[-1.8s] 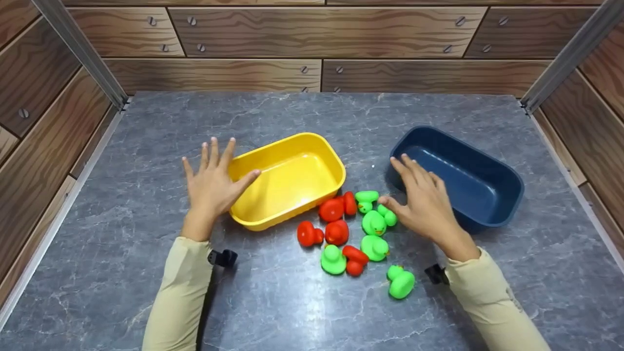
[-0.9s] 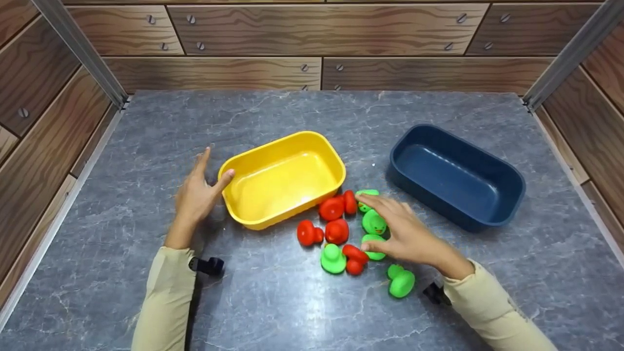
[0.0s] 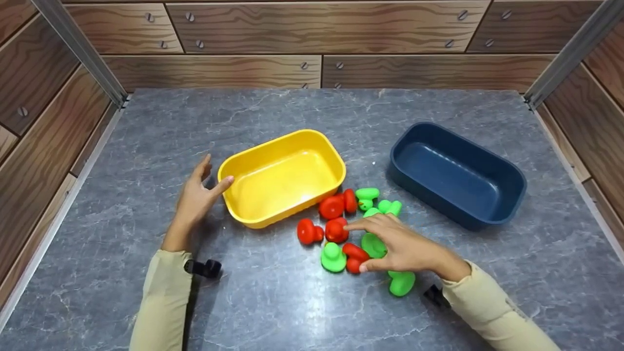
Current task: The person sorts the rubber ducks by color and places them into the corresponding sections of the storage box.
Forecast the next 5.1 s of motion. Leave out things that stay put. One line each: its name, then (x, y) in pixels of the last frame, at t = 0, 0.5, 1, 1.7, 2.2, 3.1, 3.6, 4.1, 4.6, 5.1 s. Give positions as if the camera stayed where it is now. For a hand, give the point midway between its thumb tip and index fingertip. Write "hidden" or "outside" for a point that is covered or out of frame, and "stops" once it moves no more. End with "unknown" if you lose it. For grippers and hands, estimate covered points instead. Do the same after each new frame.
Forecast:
red rubber duck: (355, 257) (355, 257) (355, 257) (354, 258) (353, 253) (355, 227) (346, 208) (342, 193) (332, 181) (326, 172)
left hand: (233, 170) (235, 174) (238, 177) (242, 180) stops
right hand: (360, 251) (359, 256) (358, 257) (359, 258) (359, 252) (361, 229) (354, 213) (350, 196) (341, 182) (336, 173)

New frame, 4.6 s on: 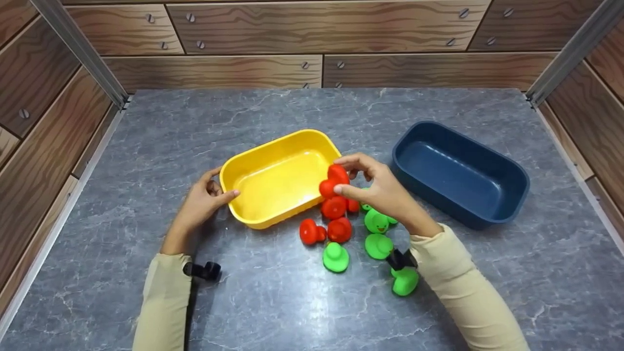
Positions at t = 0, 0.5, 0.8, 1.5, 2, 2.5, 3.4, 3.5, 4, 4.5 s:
red rubber duck: (334, 181) (329, 172) (328, 168) (325, 170) (318, 174) (316, 174) (297, 176) stops
right hand: (343, 182) (338, 172) (337, 169) (333, 171) (327, 174) (324, 174) (329, 179) (330, 182) (336, 199) (342, 216)

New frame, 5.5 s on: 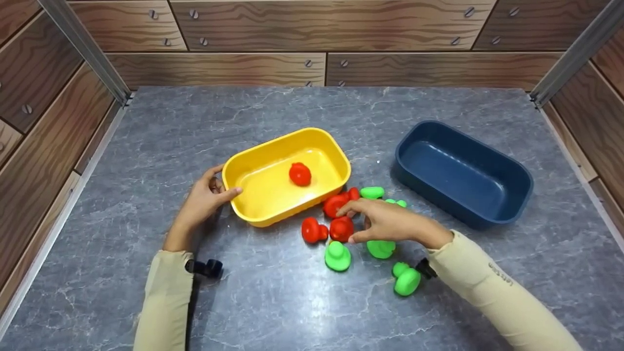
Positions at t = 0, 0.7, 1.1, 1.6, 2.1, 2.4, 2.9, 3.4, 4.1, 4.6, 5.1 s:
red rubber duck: (341, 229) (341, 229) (341, 229) (341, 230) (340, 231) (339, 229) (336, 221) (331, 213) (323, 199) (323, 187) (327, 174)
right hand: (351, 231) (348, 235) (347, 235) (348, 235) (348, 234) (347, 233) (345, 224) (342, 216) (333, 203) (332, 190) (336, 177)

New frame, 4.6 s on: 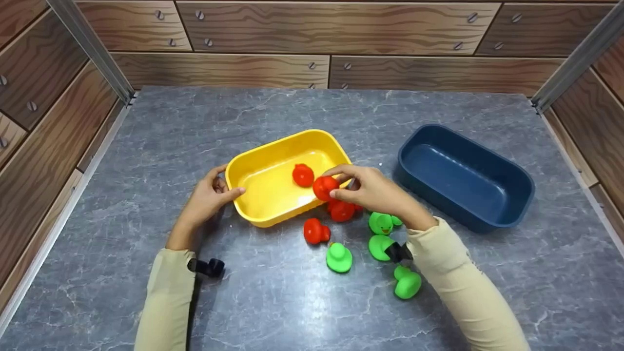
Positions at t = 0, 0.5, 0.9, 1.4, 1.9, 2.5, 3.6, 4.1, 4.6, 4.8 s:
red rubber duck: (326, 188) (331, 176) (331, 169) (333, 166) (334, 165) (317, 190) stops
right hand: (335, 192) (339, 179) (340, 172) (341, 168) (342, 167) (345, 168) (333, 198) (323, 218) (324, 231) (323, 234)

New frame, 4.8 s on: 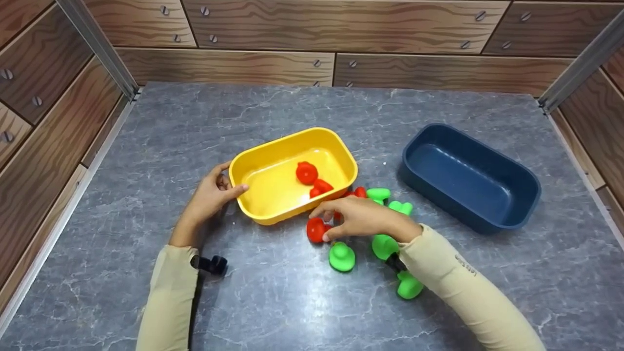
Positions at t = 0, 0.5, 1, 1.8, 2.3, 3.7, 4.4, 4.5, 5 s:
red rubber duck: (317, 230) (317, 230) (317, 231) (317, 230) (318, 231) (315, 245) (314, 246) (314, 246) (310, 242)
right hand: (326, 232) (325, 231) (325, 232) (325, 233) (324, 234) (322, 244) (322, 248) (322, 248) (319, 244)

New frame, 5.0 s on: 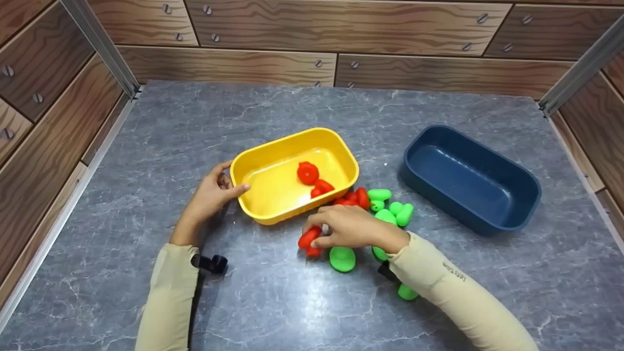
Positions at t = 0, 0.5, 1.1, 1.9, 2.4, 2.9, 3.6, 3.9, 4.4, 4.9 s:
red rubber duck: (311, 242) (308, 237) (307, 225) (301, 201) (300, 196) (302, 187) (301, 183) (294, 188) stops
right hand: (319, 244) (317, 239) (315, 226) (311, 202) (310, 195) (313, 188) (315, 185) (319, 182) (322, 189) (338, 197)

